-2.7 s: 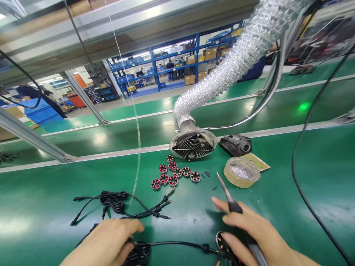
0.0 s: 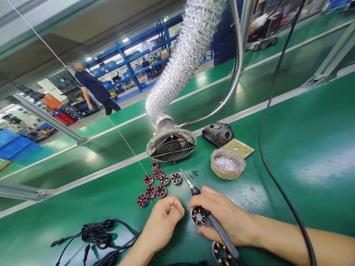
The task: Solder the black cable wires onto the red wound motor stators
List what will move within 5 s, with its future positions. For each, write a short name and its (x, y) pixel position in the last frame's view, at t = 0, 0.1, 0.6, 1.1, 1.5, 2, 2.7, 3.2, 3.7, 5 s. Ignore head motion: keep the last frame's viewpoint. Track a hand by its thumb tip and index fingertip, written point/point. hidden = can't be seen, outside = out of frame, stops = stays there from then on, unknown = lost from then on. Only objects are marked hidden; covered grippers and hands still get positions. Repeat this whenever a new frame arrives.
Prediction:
soldering iron: (210, 216) (210, 216) (208, 211) (207, 209) (208, 208) (213, 205) (208, 200) (210, 200) (206, 210) (238, 203)
copper wound motor stator: (199, 216) (199, 216) (197, 213) (197, 213) (200, 211) (206, 209) (200, 202) (204, 204) (196, 207) (201, 204)
coiled black cable: (99, 233) (99, 233) (99, 233) (99, 231) (107, 217) (128, 212) (133, 215) (133, 216) (131, 216) (130, 213)
left hand: (187, 211)/(182, 217) (189, 214)/(184, 219) (182, 207)/(184, 218) (136, 232)/(137, 233) (141, 227)/(136, 239) (174, 202)/(183, 207) (191, 202)/(191, 217) (190, 204)/(191, 218) (190, 213)/(191, 219) (188, 203)/(185, 213)
right hand: (202, 224)/(192, 210) (203, 223)/(192, 210) (201, 214)/(189, 207) (200, 212)/(188, 203) (207, 211)/(191, 201) (199, 208)/(190, 203) (196, 202)/(190, 197) (195, 206)/(190, 195) (196, 208)/(187, 209) (216, 199)/(200, 185)

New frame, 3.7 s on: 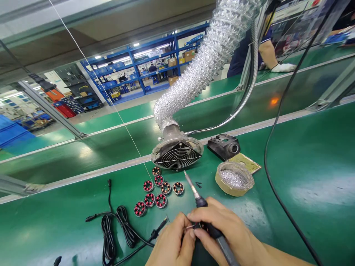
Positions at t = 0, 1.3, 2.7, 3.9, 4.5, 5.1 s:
soldering iron: (214, 229) (253, 227) (251, 232) (220, 234) (223, 244) (221, 230)
coiled black cable: (127, 226) (128, 222) (132, 219) (134, 221) (139, 220) (138, 221)
left hand: (191, 229)/(192, 236) (191, 218)/(187, 229) (192, 220)/(188, 232) (193, 222)/(192, 233) (201, 220)/(191, 243) (197, 220)/(190, 229)
right hand: (202, 225)/(193, 226) (226, 219)/(210, 201) (231, 228)/(221, 231) (203, 221)/(191, 221) (207, 223)/(192, 224) (205, 219)/(192, 214)

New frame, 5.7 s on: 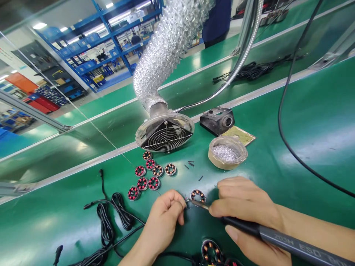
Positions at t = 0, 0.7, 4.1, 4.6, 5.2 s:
soldering iron: (258, 231) (258, 230) hidden hidden (211, 206)
right hand: (231, 221)/(213, 221) (234, 224)/(220, 225) unknown

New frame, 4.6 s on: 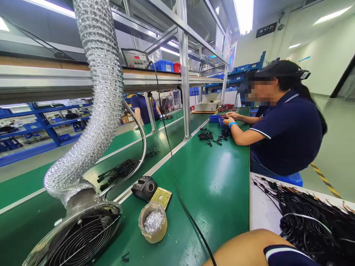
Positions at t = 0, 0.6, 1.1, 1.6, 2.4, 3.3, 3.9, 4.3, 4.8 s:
soldering iron: hidden outside outside outside outside (190, 263) outside outside outside

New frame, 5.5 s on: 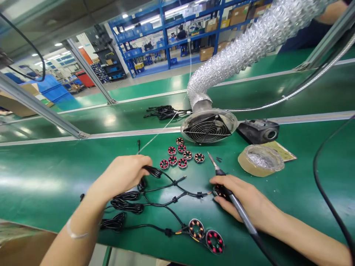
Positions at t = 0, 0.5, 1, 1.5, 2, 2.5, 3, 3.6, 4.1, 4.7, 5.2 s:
soldering iron: (232, 197) (219, 218) (231, 241) (261, 238) (261, 233) (263, 223) (237, 213) (224, 195) (153, 112) (173, 104) (154, 98)
copper wound motor stator: (220, 191) (207, 211) (207, 228) (225, 218) (221, 209) (236, 214) (225, 198) (216, 188) hidden hidden (156, 107)
coiled black cable: (151, 171) (115, 225) (126, 229) (142, 218) (131, 218) (145, 202) (141, 207) (142, 214) (106, 113) (129, 106) (129, 106)
copper wound stator with black cable: (196, 229) (196, 229) (209, 233) (226, 222) (222, 215) (222, 214) (218, 212) (216, 205) (183, 139) (166, 106) (151, 109)
red wound stator with black cable: (214, 241) (214, 241) (214, 241) (241, 222) (238, 213) hidden hidden hidden hidden hidden hidden
bundle of black cables: (165, 112) (165, 112) (165, 112) (165, 112) (165, 112) (165, 112) (165, 112) (165, 112) (138, 115) (125, 116) (120, 118)
left hand: (144, 170)/(150, 172) (105, 231)/(113, 231) (115, 234)/(124, 234) (132, 229)/(140, 221) (131, 225)/(124, 230) (136, 202)/(137, 203) (130, 210)/(132, 211) (123, 219)/(130, 220) (101, 117)/(100, 119) (127, 113)/(125, 110) (134, 119)/(133, 116)
right hand: (220, 192)/(210, 184) (213, 216)/(198, 203) (226, 235)/(209, 220) (246, 225)/(234, 212) (246, 214)/(233, 205) (245, 211)/(231, 202) (226, 204)/(219, 192) (226, 196)/(209, 188) (149, 110)/(150, 106) (168, 106)/(173, 103) (155, 96)/(158, 92)

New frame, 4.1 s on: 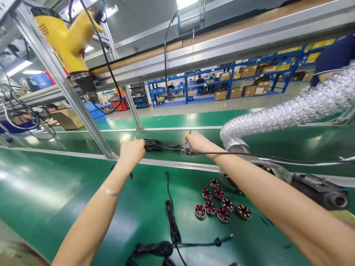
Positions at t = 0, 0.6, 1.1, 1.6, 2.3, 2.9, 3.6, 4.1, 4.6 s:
soldering iron: (189, 148) (201, 140) (185, 133) (215, 154) outside outside outside outside outside
coiled black cable: (151, 145) (166, 139) stops
copper wound stator with black cable: (223, 183) (196, 142) (188, 145) stops
bundle of black cables: (170, 151) (153, 144) (149, 145) (129, 147) (144, 194) (154, 199) stops
coiled black cable: (154, 249) (154, 249) (154, 249) (154, 249) (154, 249) (154, 232) (163, 256) outside outside
copper wound motor stator: (243, 211) (243, 211) (243, 211) (243, 211) (243, 211) (243, 211) (243, 211) (243, 211) (281, 255)
left hand: (144, 147)/(142, 148) (156, 141)/(154, 138) (160, 148)/(160, 145) (131, 145)/(128, 143) (165, 189)/(170, 182) (145, 225)/(148, 218) outside (230, 217)/(232, 221) (249, 219)/(254, 219)
right hand: (185, 146)/(186, 142) (196, 141)/(200, 139) (186, 131)/(188, 128) (206, 148)/(203, 145) (296, 260)/(284, 256) outside outside outside outside/(307, 261)

